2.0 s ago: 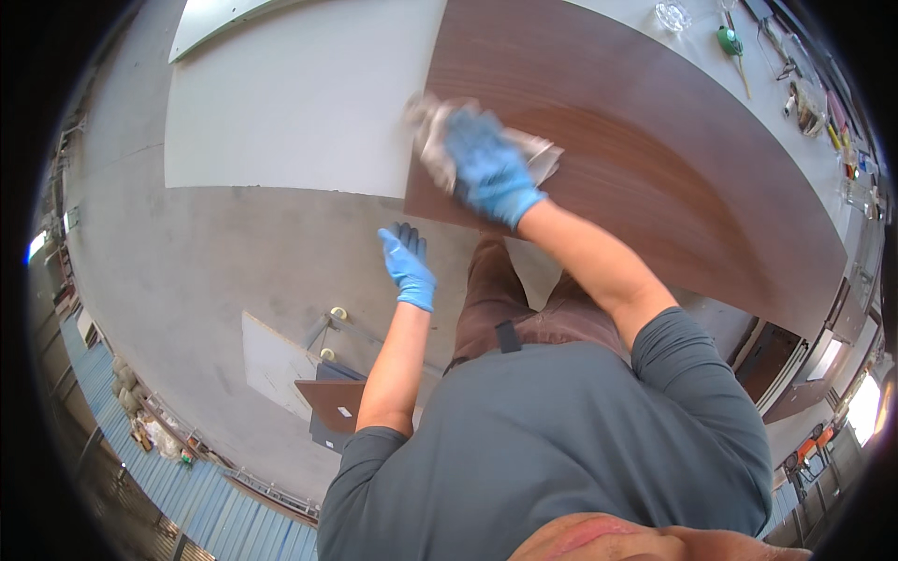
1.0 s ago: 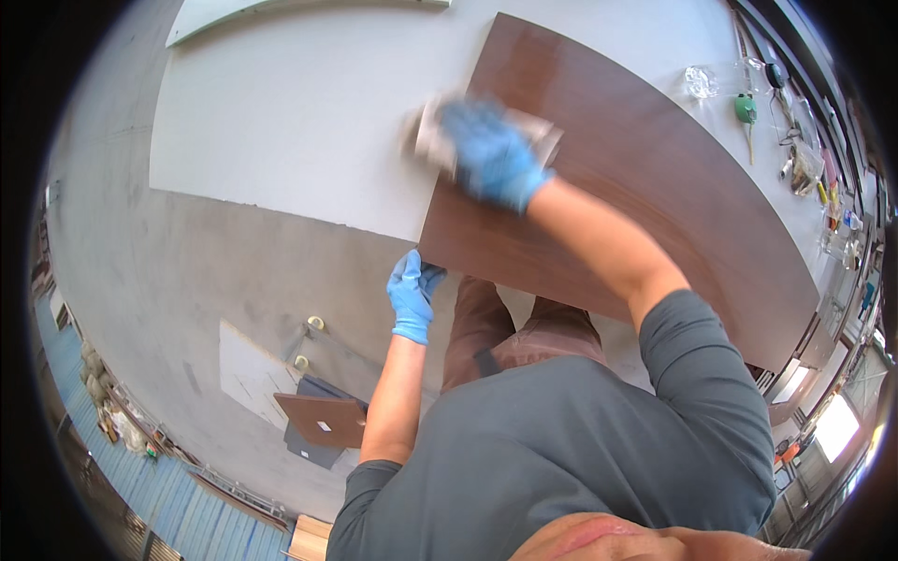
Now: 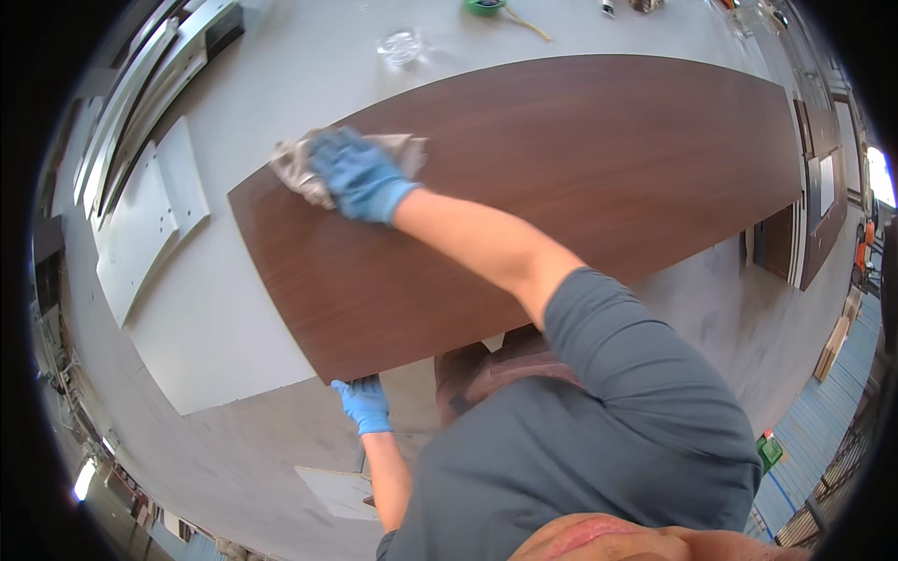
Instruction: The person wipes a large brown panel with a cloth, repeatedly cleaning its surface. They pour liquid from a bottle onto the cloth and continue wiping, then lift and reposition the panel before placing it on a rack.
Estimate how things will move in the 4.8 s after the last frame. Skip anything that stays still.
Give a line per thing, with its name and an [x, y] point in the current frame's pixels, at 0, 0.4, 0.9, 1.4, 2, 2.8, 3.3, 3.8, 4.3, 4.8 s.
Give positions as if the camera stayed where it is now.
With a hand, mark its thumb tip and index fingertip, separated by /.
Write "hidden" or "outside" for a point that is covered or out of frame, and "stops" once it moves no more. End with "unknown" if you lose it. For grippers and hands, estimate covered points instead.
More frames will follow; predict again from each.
crumpled beige cloth: [323, 164] [685, 77] [522, 86] [330, 296] [700, 191] [313, 389] [235, 336] [238, 301] stops
left hand: [330, 379]/[347, 355] [327, 386]/[340, 365] [341, 382]/[358, 359] [372, 380]/[361, 362] [324, 377]/[331, 356] [318, 414]/[335, 397] [349, 400]/[366, 384] [424, 336]/[443, 320] [440, 336]/[452, 324] [423, 344]/[434, 334]
right hand: [325, 193]/[304, 163] [675, 71]/[684, 57] [501, 91]/[521, 56] [339, 318]/[318, 294] [681, 202]/[711, 186] [321, 427]/[314, 415] [226, 375]/[232, 334] [537, 314]/[539, 304] [519, 306]/[523, 297] [531, 301]/[535, 299]

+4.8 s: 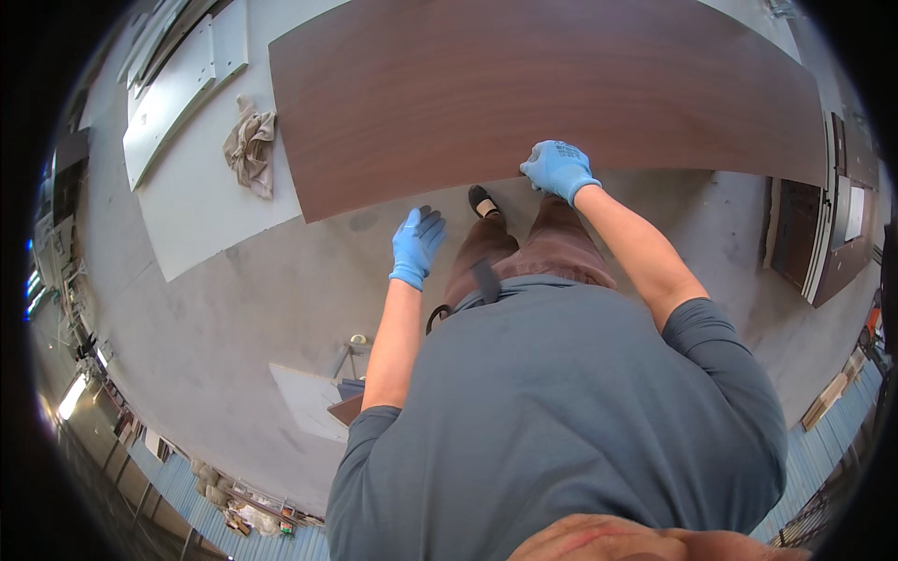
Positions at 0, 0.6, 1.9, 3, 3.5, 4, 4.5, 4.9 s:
large brown wood-grain panel: [554, 73] [554, 73] [554, 73] [713, 71] [703, 66] [704, 69] [719, 96] [702, 119]
left hand: [413, 208]/[429, 206] [406, 214]/[420, 214] [499, 159]/[528, 155] [599, 117]/[591, 119] [704, 44]/[616, 55] [715, 16]/outside [749, 92]/[709, 83] [743, 142]/[661, 123]
right hand: [527, 167]/[533, 172] [518, 170]/[527, 170] [737, 200]/[744, 204] [819, 161]/[844, 173] [830, 109]/[839, 95] unknown

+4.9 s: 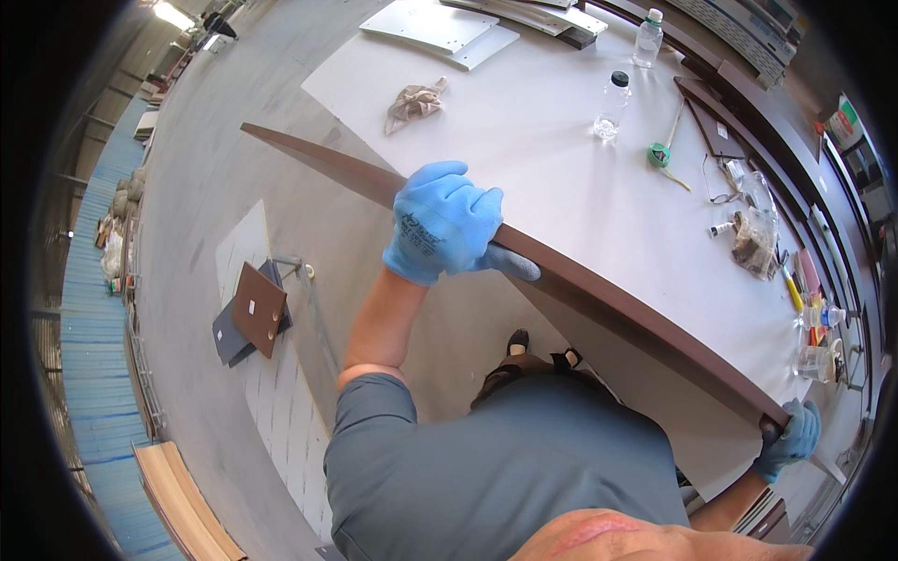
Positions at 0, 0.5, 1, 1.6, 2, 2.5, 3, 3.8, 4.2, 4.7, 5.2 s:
large brown wood-grain panel: [589, 311] [566, 295] [551, 312] [556, 305] [626, 331] [641, 346] [618, 406] [634, 536] [671, 559] outside outside
left hand: [545, 267]/[488, 203] [427, 235]/[457, 224] [478, 245]/[465, 243] [456, 253]/[473, 259] [454, 231]/[468, 243] [424, 225]/[440, 234] [432, 214]/[455, 220] [630, 430]/[636, 423] [715, 485]/[711, 484] [740, 526]/[736, 526] [746, 526]/[742, 528]
right hand: [767, 415]/[795, 400] [787, 433]/[809, 414] [766, 439]/[787, 422] [788, 423]/[799, 423] [767, 408]/[793, 421] [773, 422]/[776, 444] [705, 536]/[691, 541] outside outside outside outside

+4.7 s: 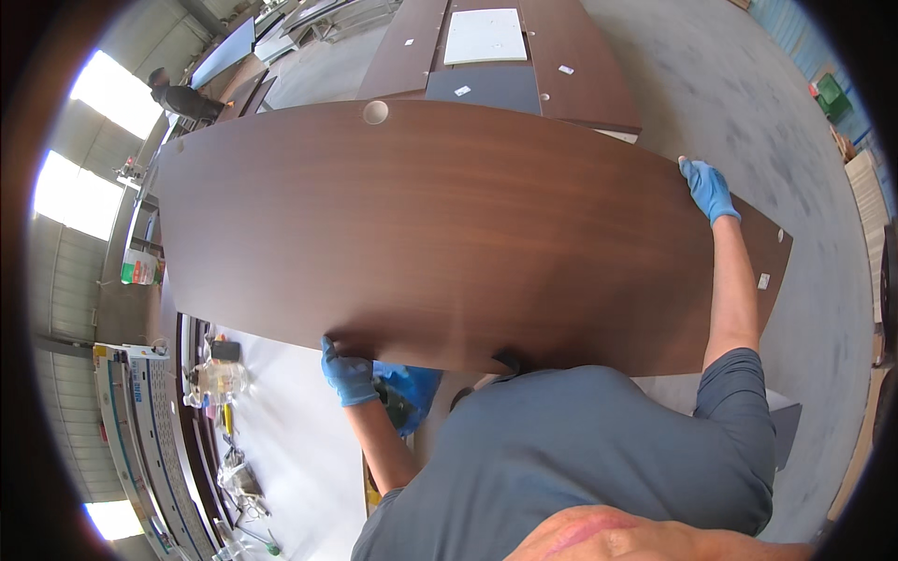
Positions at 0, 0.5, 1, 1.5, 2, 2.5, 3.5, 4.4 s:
large brown wood-grain panel: [470, 231] [475, 167] [446, 127] [440, 95] [412, 78] [363, 65] [319, 49] [333, 27]
left hand: [322, 336]/[334, 325] [346, 250]/[356, 243] [338, 189]/[346, 185] [347, 132]/[353, 130] [336, 92]/[343, 92] [313, 85]/[317, 84] [291, 74]/[294, 74] [316, 35]/[316, 36]
right hand: [681, 155]/[693, 176] [653, 112]/[671, 136] [611, 84]/[632, 107] [602, 66]/[619, 84] [578, 44]/[603, 62] [500, 17]/[528, 37] [379, 14]/[392, 24] [358, 8]/[368, 17]

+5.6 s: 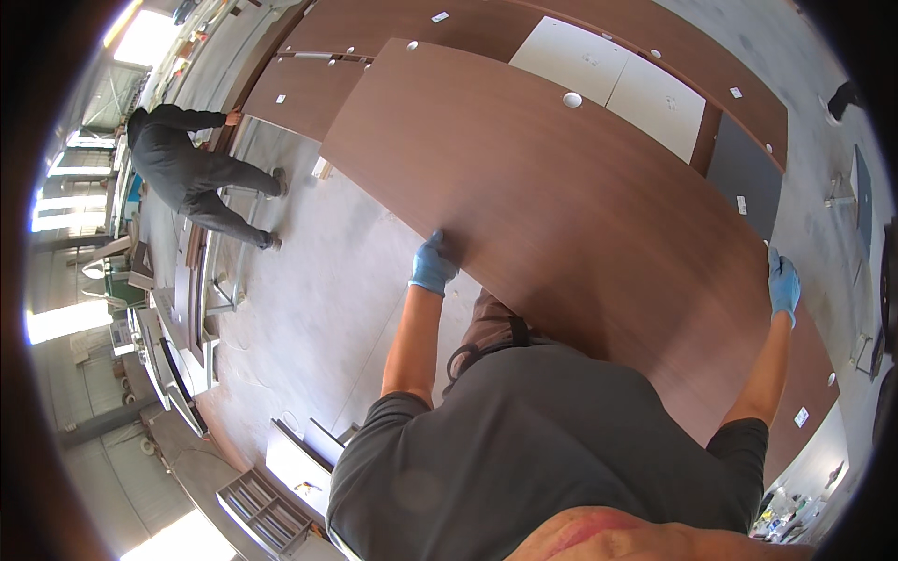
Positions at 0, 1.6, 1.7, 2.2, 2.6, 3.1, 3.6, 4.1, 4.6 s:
large brown wood-grain panel: [568, 224] [546, 185] [545, 185] [536, 179] [489, 167] [487, 165] [484, 163] [482, 150] [463, 139]
left hand: [440, 228]/[448, 223] [384, 176]/[394, 181] [385, 177]/[396, 182] [400, 186]/[409, 187] [397, 195]/[402, 199] [399, 194]/[399, 204] [401, 194]/[403, 200] [401, 185]/[408, 188] [357, 169]/[355, 180]
right hand: [774, 246]/[777, 268] [665, 161]/[671, 185] [663, 163]/[667, 186] [655, 165]/[659, 187] [664, 164]/[672, 185] [663, 161]/[672, 183] [659, 160]/[669, 180] [638, 92]/[642, 92] [541, 105]/[550, 87]

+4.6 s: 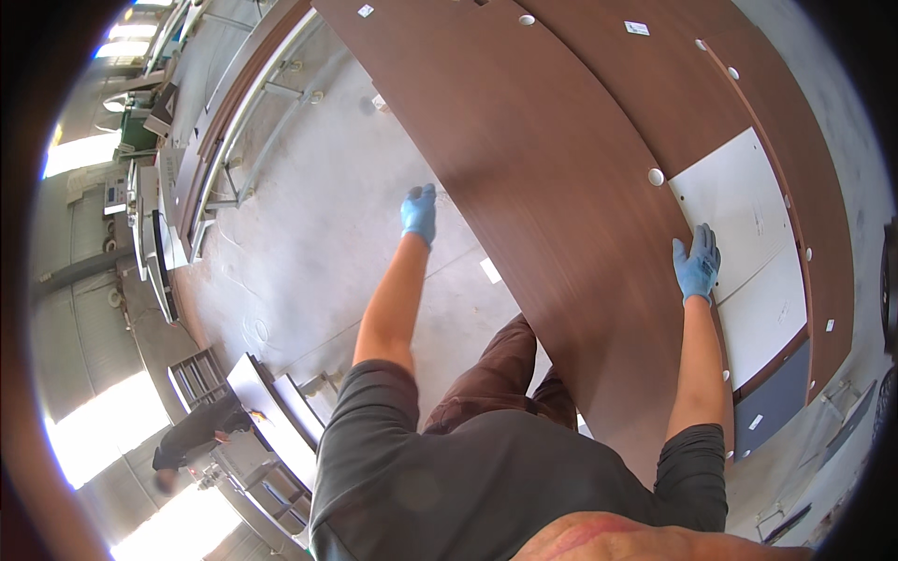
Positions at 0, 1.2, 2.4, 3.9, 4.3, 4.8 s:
large brown wood-grain panel: [575, 210] [564, 199] [623, 279] [681, 436] [683, 454] [689, 474]
left hand: [431, 183]/[423, 187] [450, 172]/[452, 179] [502, 172]/[479, 141] [662, 453]/[692, 440] [664, 451]/[696, 441] [657, 475]/[689, 467]
right hand: [679, 240]/[701, 225] [671, 213]/[690, 203] [657, 322]/[683, 317] [628, 487]/[620, 481] [632, 493]/[623, 490] [674, 494]/[674, 482]

